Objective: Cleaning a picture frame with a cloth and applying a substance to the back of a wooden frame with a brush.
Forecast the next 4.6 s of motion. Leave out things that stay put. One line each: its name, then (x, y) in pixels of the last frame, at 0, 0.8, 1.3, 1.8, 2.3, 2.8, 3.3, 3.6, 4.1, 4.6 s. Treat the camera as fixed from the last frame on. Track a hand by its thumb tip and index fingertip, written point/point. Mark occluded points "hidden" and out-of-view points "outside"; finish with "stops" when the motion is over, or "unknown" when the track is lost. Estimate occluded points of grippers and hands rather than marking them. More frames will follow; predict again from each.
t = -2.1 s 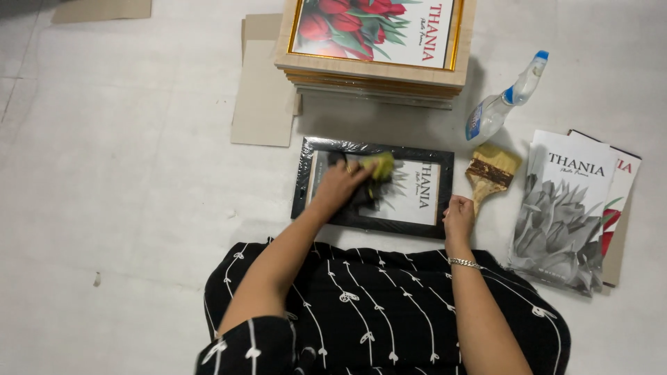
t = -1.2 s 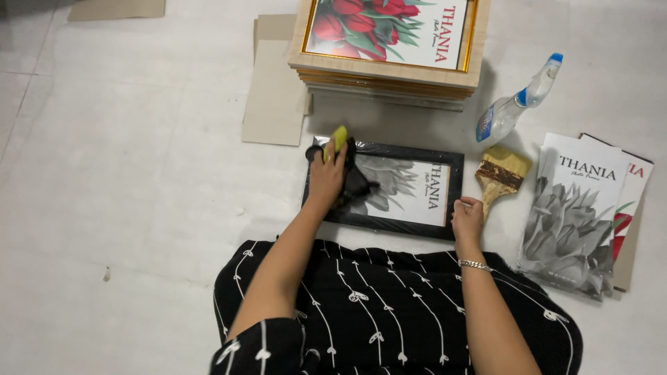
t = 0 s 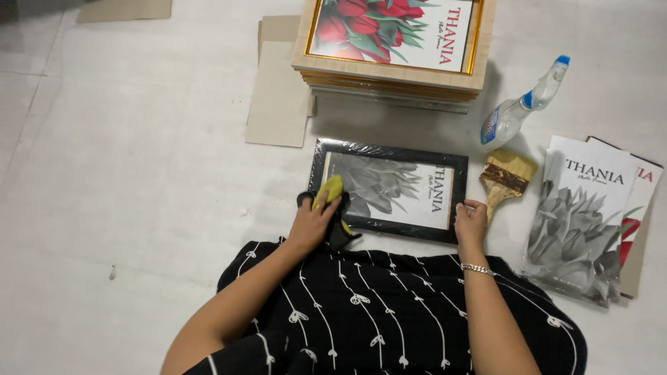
black and yellow cloth: (331, 207) (374, 208) (394, 171) (422, 179) (433, 210) (446, 185) (337, 167) (368, 180) (409, 201) (336, 191)
left hand: (327, 212)/(341, 196) (379, 231)/(389, 211) (394, 166)/(402, 150) (422, 174)/(436, 164) (433, 214)/(448, 208) (454, 191)/(464, 173) (333, 161)/(341, 147) (374, 165)/(362, 173) (408, 199)/(424, 190) (336, 188)/(345, 173)
right hand: (460, 204)/(465, 202) (458, 205)/(463, 202) (460, 205)/(464, 202) (458, 204)/(463, 201) (464, 202)/(463, 202) (475, 198)/(469, 200) (469, 199)/(465, 201) stops

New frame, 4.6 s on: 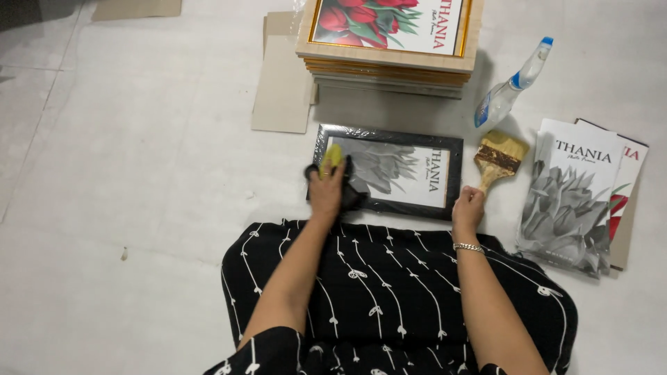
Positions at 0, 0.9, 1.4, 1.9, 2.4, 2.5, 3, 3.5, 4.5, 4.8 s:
black picture frame with wooden back: (386, 173) (384, 177) (384, 177) (389, 175) (393, 173) (395, 172) (399, 170) (391, 171) stops
black and yellow cloth: (336, 179) (347, 156) (430, 162) (382, 154) (331, 191) (317, 186) (264, 182) stops
left hand: (336, 176)/(345, 162) (343, 154)/(351, 138) (441, 168)/(442, 144) (378, 149)/(390, 137) (331, 188)/(344, 182) (314, 185)/(327, 172) (313, 176)/(307, 153) (336, 197)/(315, 177) (317, 172)/(319, 176) (307, 173)/(299, 167)
right hand: (465, 188)/(465, 192) (463, 189)/(462, 192) (466, 189)/(462, 191) (467, 187)/(466, 189) (460, 192)/(468, 188) (460, 193)/(470, 189) (457, 202)/(475, 195) (457, 198)/(465, 199) (461, 189)/(468, 192) (473, 189)/(474, 179)

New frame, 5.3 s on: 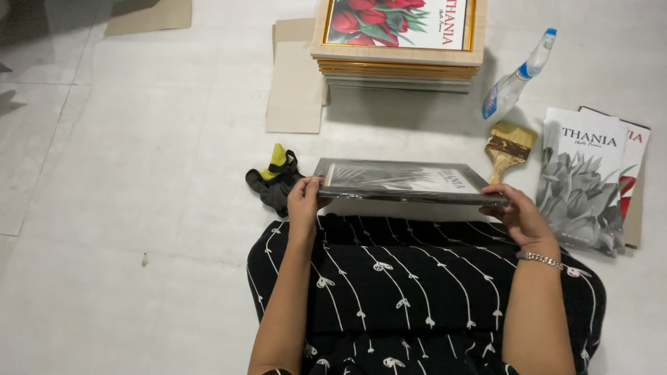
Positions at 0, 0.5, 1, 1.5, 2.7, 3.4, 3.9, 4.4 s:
black picture frame with wooden back: (404, 179) (409, 168) (412, 170) (410, 153) (400, 164) stops
wide wooden paintbrush: (508, 149) (508, 149) (508, 149) (508, 149) (508, 149) (508, 149) (507, 163) (514, 186)
left hand: (315, 180)/(324, 181) (336, 178)/(312, 157) (333, 174)/(328, 161) (330, 167)/(327, 164) (334, 179)/(326, 172) (336, 189)/(314, 174) (348, 188)/(317, 168) (348, 189)/(320, 166)
right hand: (504, 187)/(488, 191) (477, 194)/(500, 163) (463, 178)/(474, 172) (468, 172)/(483, 172) (456, 189)/(478, 174) (475, 194)/(491, 176) (505, 175)/(513, 167) (502, 177)/(514, 169)

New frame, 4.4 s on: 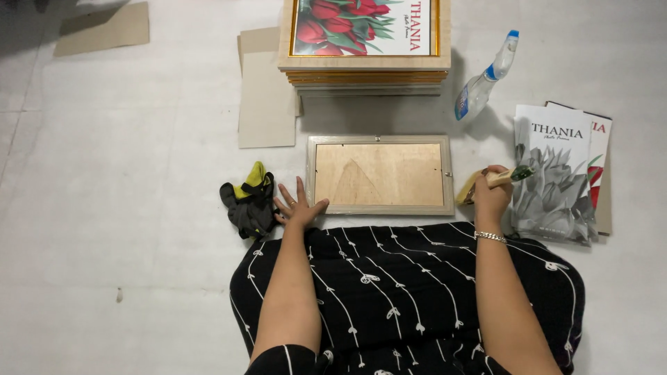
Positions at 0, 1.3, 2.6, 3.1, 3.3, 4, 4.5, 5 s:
wide wooden paintbrush: (490, 184) (419, 151) (344, 152) (334, 187) (335, 189) (461, 190) (429, 171) (388, 184)
left hand: (328, 198)/(298, 177) (331, 202)/(299, 180) (313, 184)/(304, 180) stops
right hand: (477, 177)/(488, 168) (410, 145)/(411, 150) (328, 153)/(333, 144) (317, 187)/(334, 184) (321, 191)/(326, 184) (444, 194)/(449, 184) (407, 176)/(421, 166) (379, 191)/(375, 174)

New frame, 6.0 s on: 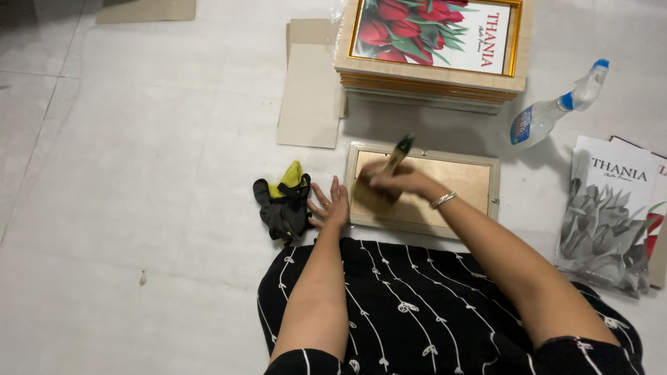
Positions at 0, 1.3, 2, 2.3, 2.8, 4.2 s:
wide wooden paintbrush: (382, 181) (452, 163) (395, 187) (511, 200) (425, 206) (554, 188)
right hand: (362, 182)/(367, 171) (440, 155)/(451, 142) (377, 181)/(386, 165) (498, 189)/(511, 179) (402, 200)/(415, 188) (496, 207)/(499, 195)

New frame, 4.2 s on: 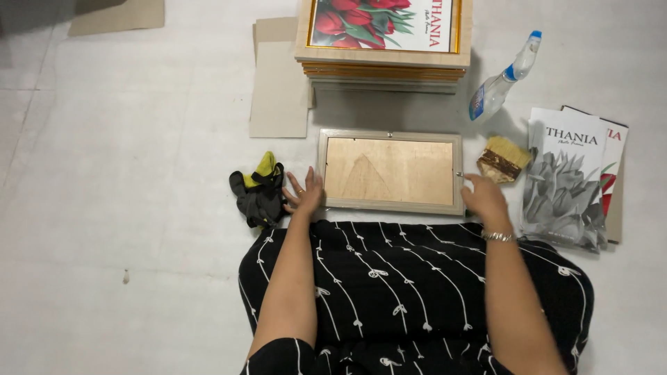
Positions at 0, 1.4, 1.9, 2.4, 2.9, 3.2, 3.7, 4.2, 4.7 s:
black picture frame with wooden back: (391, 172) (394, 178) (396, 181) (397, 178) (398, 180) (408, 188) (405, 192) (409, 189) (417, 185)
black and yellow cloth: (258, 192) (258, 192) (266, 187) (293, 163) (287, 168) stops
left hand: (320, 174)/(311, 168) (326, 180)/(319, 181) (274, 167)/(268, 166) (316, 177)/(307, 160) (330, 188)/(317, 182) (329, 196)/(332, 191) (316, 203)/(327, 188) (331, 201)/(337, 181) (338, 190)/(341, 177)
right hand: (462, 189)/(465, 179) (466, 180)/(470, 185) (468, 183)/(475, 175) (468, 181)/(471, 172) (472, 182)/(477, 171) (484, 190)/(486, 183) (501, 183)/(485, 184) (497, 181)/(492, 181) (491, 166)/(493, 161)

